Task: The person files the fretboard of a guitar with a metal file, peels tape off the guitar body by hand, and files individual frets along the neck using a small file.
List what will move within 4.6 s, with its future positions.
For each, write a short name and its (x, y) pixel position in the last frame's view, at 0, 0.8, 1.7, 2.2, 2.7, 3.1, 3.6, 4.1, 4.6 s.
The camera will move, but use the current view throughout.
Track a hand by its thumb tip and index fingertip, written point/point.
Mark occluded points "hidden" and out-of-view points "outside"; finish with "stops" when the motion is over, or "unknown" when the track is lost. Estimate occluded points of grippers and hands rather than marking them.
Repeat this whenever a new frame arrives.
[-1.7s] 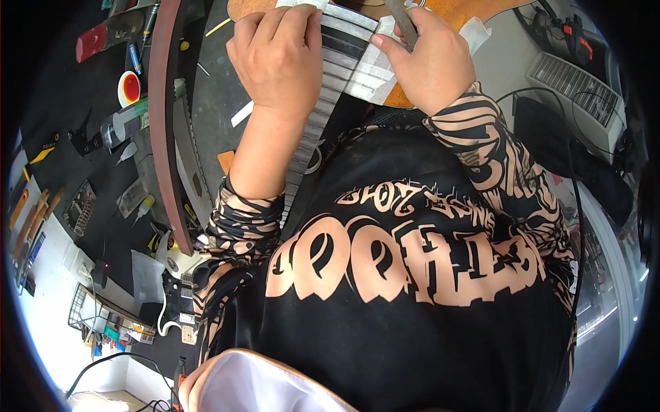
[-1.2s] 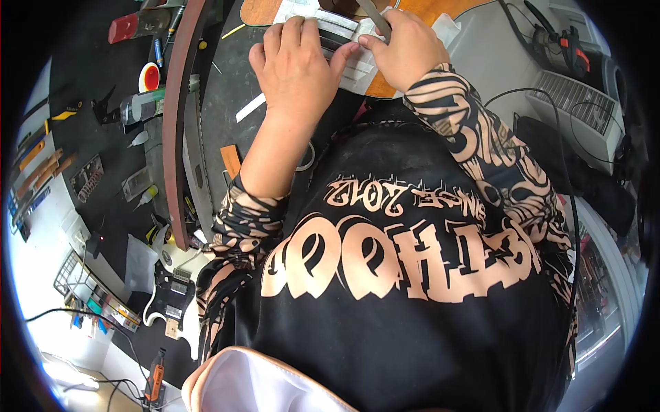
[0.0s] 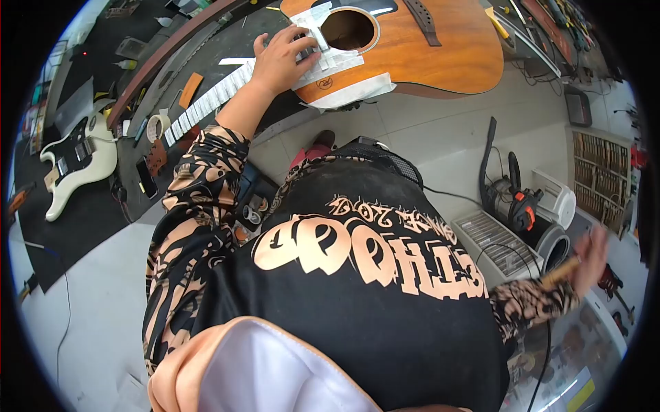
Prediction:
long metal file: (562, 272) hidden (333, 91) (337, 95) (338, 77) (332, 74) (345, 96) (319, 74) (310, 65)
left hand: (317, 57)/(313, 46) (282, 70)/(282, 61) (283, 73)/(274, 45) (317, 119)/(322, 112) (293, 127)/(305, 98) (298, 125)/(304, 90) (297, 125)/(300, 91) (297, 127)/(301, 94) (296, 119)/(299, 93)
right hand: (598, 232)/(595, 224) (591, 144)/(584, 156) (343, 152)/(346, 127) (348, 170)/(341, 140) (342, 148)/(332, 113) (336, 141)/(327, 105) (346, 172)/(339, 137) (328, 137)/(323, 103) (325, 120)/(320, 87)

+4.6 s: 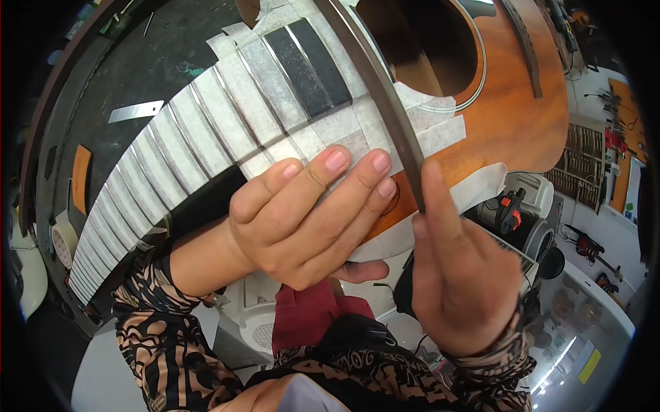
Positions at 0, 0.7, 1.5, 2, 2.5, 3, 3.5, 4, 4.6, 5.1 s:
long metal file: (384, 95) (440, 173) (416, 118) (423, 120) (422, 123) (421, 114) (439, 132) (441, 135) (445, 152) (412, 99)
left hand: (380, 255)/(372, 178) (384, 271)/(370, 171) (387, 268)/(377, 173) (390, 270)/(380, 176) (388, 268)/(378, 178) (390, 266)/(378, 171) (390, 260)/(378, 162) unknown
right hand: (428, 242)/(429, 176) (445, 303)/(446, 277) (434, 248)/(440, 199) (444, 257)/(445, 210) (434, 254)/(441, 207) (442, 243)/(443, 193) (441, 266)/(448, 232) (441, 268)/(449, 233) (441, 277)/(449, 250) (434, 244)/(441, 189)

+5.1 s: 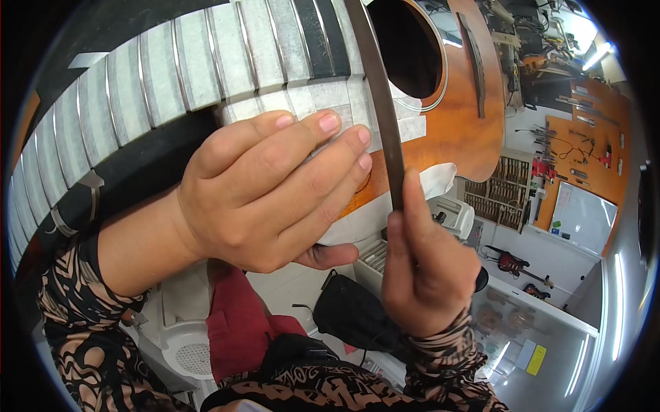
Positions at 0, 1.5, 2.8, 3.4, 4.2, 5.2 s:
long metal file: (383, 103) (379, 172) (328, 173) (316, 74) (316, 76) (333, 98)
left hand: (358, 251)/(348, 157) (354, 254)/(340, 164) (359, 268)/(351, 189) (356, 261)/(342, 178) outside (214, 23)/outside
right hand: (387, 242)/(405, 183) (387, 312)/(402, 270) (397, 306)/(399, 266) (382, 258)/(398, 184) (383, 265)/(398, 189) (396, 257)/(410, 187)

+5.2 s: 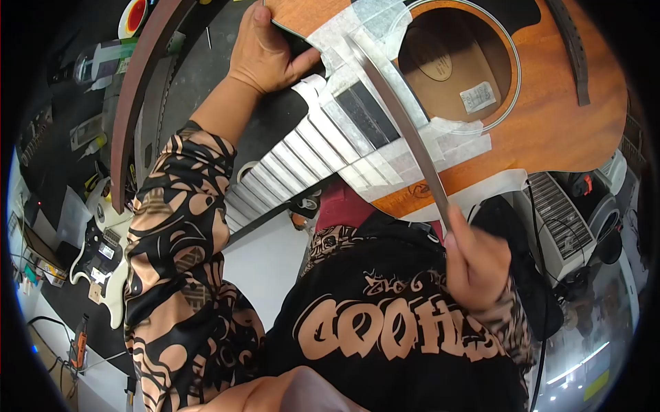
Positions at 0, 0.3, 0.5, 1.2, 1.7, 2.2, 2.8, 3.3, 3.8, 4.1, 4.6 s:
long metal file: (407, 129) (426, 159) (392, 106) (420, 151) (392, 108) (382, 90) (416, 141) (430, 173) (419, 166) (392, 120) (392, 123)
left hand: (308, 52)/(308, 11) (311, 53)/(315, 11) (313, 55)/(304, 2) (310, 49)/outside (301, 46)/outside (282, 42)/(276, 5) (304, 44)/(293, 1) unknown
right hand: (447, 237)/(447, 203) (452, 249)/(454, 222) (440, 223)/(439, 185) (452, 243)/(454, 214) (449, 228)/(445, 193) (443, 216)/(438, 179) (451, 241)/(453, 215) (456, 251)/(457, 232) (453, 249)/(451, 231) (443, 226)/(439, 195) (443, 228)/(438, 199)

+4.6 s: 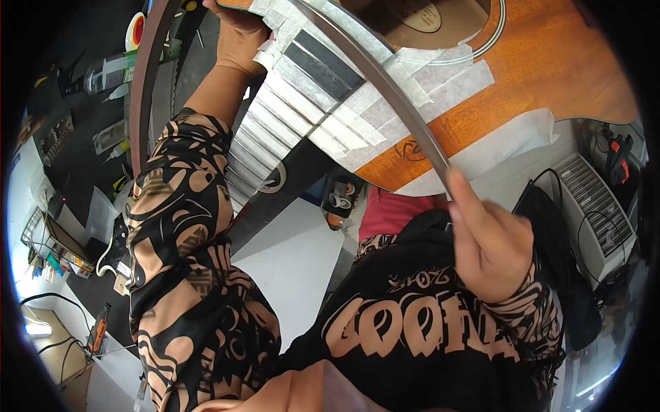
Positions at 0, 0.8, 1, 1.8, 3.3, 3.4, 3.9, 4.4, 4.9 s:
long metal file: (388, 89) (360, 59) (420, 119) (457, 138) (354, 55) (373, 70) (347, 47) (349, 49) (362, 58)
right hand: (465, 214)/(453, 173) (455, 192)/(437, 140) (479, 232)/(473, 197) (497, 273)/(500, 234) (455, 188)/(419, 126) (468, 209)/(438, 156) (456, 188)/(422, 128) (457, 196)/(430, 137) (460, 199)/(433, 146)

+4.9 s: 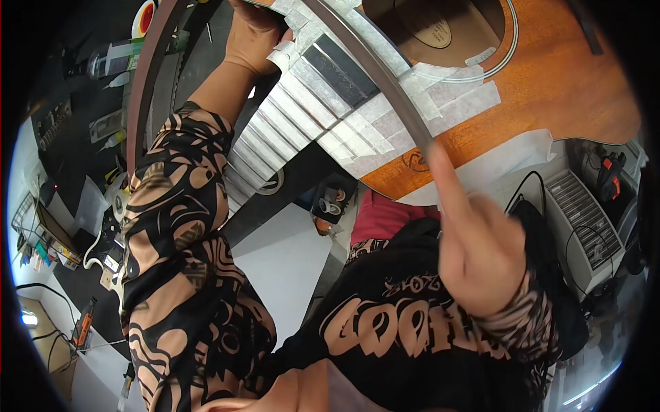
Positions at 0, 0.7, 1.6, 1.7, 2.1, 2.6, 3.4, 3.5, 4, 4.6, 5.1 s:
long metal file: (377, 72) (393, 94) (358, 66) (383, 107) (400, 74) (465, 134) (436, 134) (441, 138) (409, 79) (434, 112) (441, 140)
left hand: (264, 22)/(256, 1) (271, 27)/outside (255, 20)/outside (257, 19)/outside (249, 10)/outside (248, 5)/outside (281, 15)/outside (283, 16)/outside (293, 19)/outside (300, 26)/outside (299, 34)/(217, 1)
right hand: (458, 213)/(439, 162) (467, 234)/(452, 195) (457, 215)/(426, 165) (465, 241)/(450, 202) (466, 199)/(442, 140) (490, 276)/(491, 242) (464, 275)/(462, 252) (466, 275)/(464, 253) (471, 233)/(463, 198) (475, 260)/(474, 233) (472, 266)/(468, 242)

